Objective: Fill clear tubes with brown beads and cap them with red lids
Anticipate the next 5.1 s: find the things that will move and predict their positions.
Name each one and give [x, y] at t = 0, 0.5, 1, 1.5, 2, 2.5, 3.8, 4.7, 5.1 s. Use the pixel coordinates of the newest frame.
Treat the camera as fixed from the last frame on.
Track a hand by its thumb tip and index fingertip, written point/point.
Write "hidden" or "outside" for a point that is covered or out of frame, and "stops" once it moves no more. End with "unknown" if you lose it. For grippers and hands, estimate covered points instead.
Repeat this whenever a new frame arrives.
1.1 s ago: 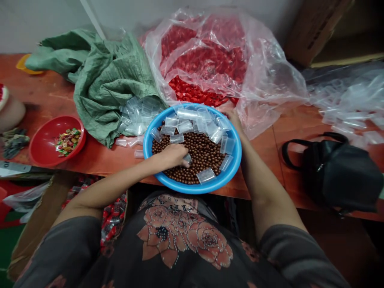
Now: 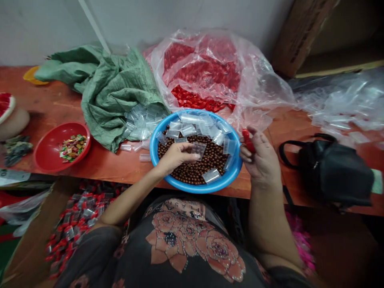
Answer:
clear plastic tube: [199, 150] [189, 153] [186, 151] [191, 157] [192, 157] [192, 155] [192, 160] [191, 149] [192, 152]
red flip lid: [247, 141] [210, 148] [212, 147] [194, 148] [210, 143] [204, 144] [202, 148] [210, 139] [199, 142]
left hand: [202, 158]/[203, 150] [188, 160]/[191, 151] [188, 158]/[190, 149] [189, 160]/[195, 155] [190, 159]/[194, 157] [190, 160]/[195, 150] [190, 162]/[195, 155] [190, 159]/[192, 145] [185, 147]/[193, 145]
right hand: [254, 135]/[250, 129] [210, 145]/[208, 134] [212, 146]/[218, 145] [199, 155]/[195, 145] [214, 147]/[213, 135] [208, 151]/[208, 139] [212, 152]/[216, 133] [214, 146]/[215, 134] [203, 149]/[202, 136]

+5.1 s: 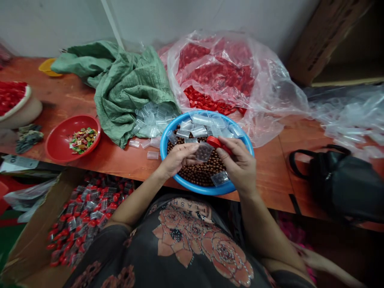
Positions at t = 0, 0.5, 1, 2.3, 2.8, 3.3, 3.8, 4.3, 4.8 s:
clear plastic tube: [203, 152] [204, 156] [204, 159] [199, 164] [192, 158] [190, 152] [190, 153] [196, 156] [194, 152]
red flip lid: [214, 142] [209, 146] [209, 151] [201, 154] [199, 148] [194, 141] [194, 142] [200, 147] [201, 143]
left hand: [200, 147]/[206, 146] [203, 155]/[207, 150] [204, 160]/[208, 154] [198, 146]/[201, 164] [191, 141]/[205, 140] [183, 134]/[201, 141] [186, 134]/[200, 141] [195, 135]/[207, 144] [189, 131]/[205, 142]
right hand: [218, 150]/[219, 136] [214, 156]/[211, 143] [215, 156]/[212, 152] [197, 170]/[199, 152] [218, 154]/[211, 150] [206, 166]/[207, 168] [218, 147]/[219, 141] [211, 143]/[209, 138] [219, 140]/[212, 133]

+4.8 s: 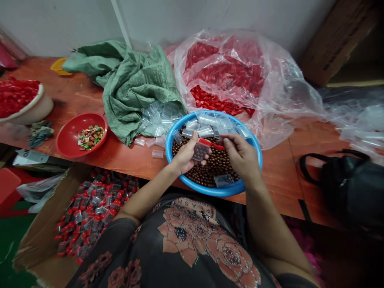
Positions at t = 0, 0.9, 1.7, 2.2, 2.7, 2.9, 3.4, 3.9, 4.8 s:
clear plastic tube: [200, 152] [194, 148] [200, 153] [205, 158] [199, 157] [204, 158] [204, 164] [206, 159] [149, 169]
red flip lid: [208, 143] [199, 138] [206, 143] [210, 150] [206, 148] [208, 146] [206, 156] [209, 150] [153, 162]
left hand: [195, 131]/[211, 142] [186, 129]/[206, 135] [195, 135]/[210, 141] [209, 140]/[217, 150] [205, 140]/[209, 145] [203, 137]/[214, 151] [211, 142]/[207, 159] [213, 154]/[214, 146] [157, 170]/[156, 160]
right hand: [226, 140]/[219, 134] [216, 155]/[211, 152] [229, 141]/[228, 134] [216, 148]/[209, 145] [221, 154]/[218, 150] [212, 158]/[212, 141] [199, 171]/[203, 150] [204, 168]/[210, 146] [205, 169]/[206, 148]

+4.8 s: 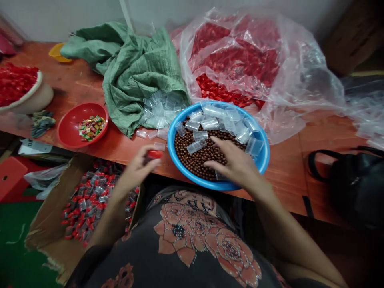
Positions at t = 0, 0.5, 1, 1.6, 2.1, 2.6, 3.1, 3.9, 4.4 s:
clear plastic tube: [196, 146] [196, 146] [202, 149] [203, 153] [220, 144] [224, 136] [208, 133] [213, 145] [215, 150]
red flip lid: hidden hidden hidden hidden hidden hidden [260, 107] [240, 130] [240, 133]
left hand: [159, 162]/[158, 152] [112, 171]/[111, 170] [200, 155]/[198, 148] [201, 155]/[199, 155] [220, 152]/[216, 147] [220, 142]/[219, 130] [212, 137]/[209, 129] [212, 151]/[212, 143] [213, 156]/[213, 147]
right hand: [208, 162]/[210, 140] [253, 132]/[254, 131] [205, 148]/[199, 145] [247, 117]/[243, 105] unknown

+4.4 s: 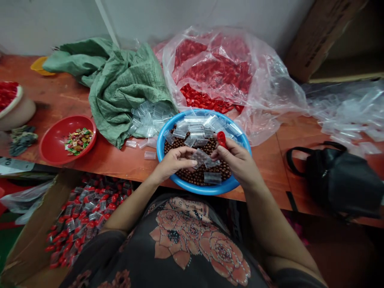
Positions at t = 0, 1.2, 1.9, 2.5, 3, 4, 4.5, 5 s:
clear plastic tube: [200, 158] [198, 161] [194, 169] [194, 167] [195, 164] hidden hidden hidden
red flip lid: [221, 140] [202, 151] [195, 157] [196, 156] [197, 153] hidden hidden hidden
clear plastic tube: [212, 162] hidden hidden hidden hidden [212, 161] [184, 162] [213, 154]
left hand: [199, 163]/[199, 154] [206, 166]/[205, 156] [191, 143]/[210, 157] [194, 145]/[203, 157] [194, 143]/[206, 156] [208, 159]/[207, 157] [189, 166]/[188, 161] [215, 161]/[212, 154]
right hand: [217, 147]/[212, 142] [200, 167]/[202, 145] [196, 174]/[199, 155] [193, 173]/[196, 151] [193, 170]/[197, 149] unknown

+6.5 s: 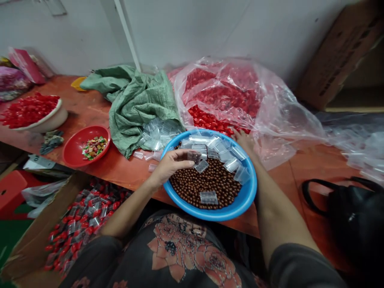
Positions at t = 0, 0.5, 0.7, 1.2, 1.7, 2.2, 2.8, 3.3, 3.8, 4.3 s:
clear plastic tube: [193, 157] [195, 160] [200, 162] [213, 179] [199, 178] [202, 181] [201, 180] [196, 190] [198, 195] [191, 193]
red flip lid: hidden [234, 134] [246, 136] [236, 161] [199, 171] [204, 173] [202, 172] [195, 177] [198, 183] [196, 183]
left hand: [195, 162]/[198, 151] [199, 160]/[199, 156] [203, 167]/[205, 160] [216, 187]/[222, 179] [206, 185]/[211, 178] [209, 187]/[215, 178] [208, 185]/[212, 178] [185, 158]/[211, 175] [177, 161]/[215, 184] [196, 175]/[207, 185]

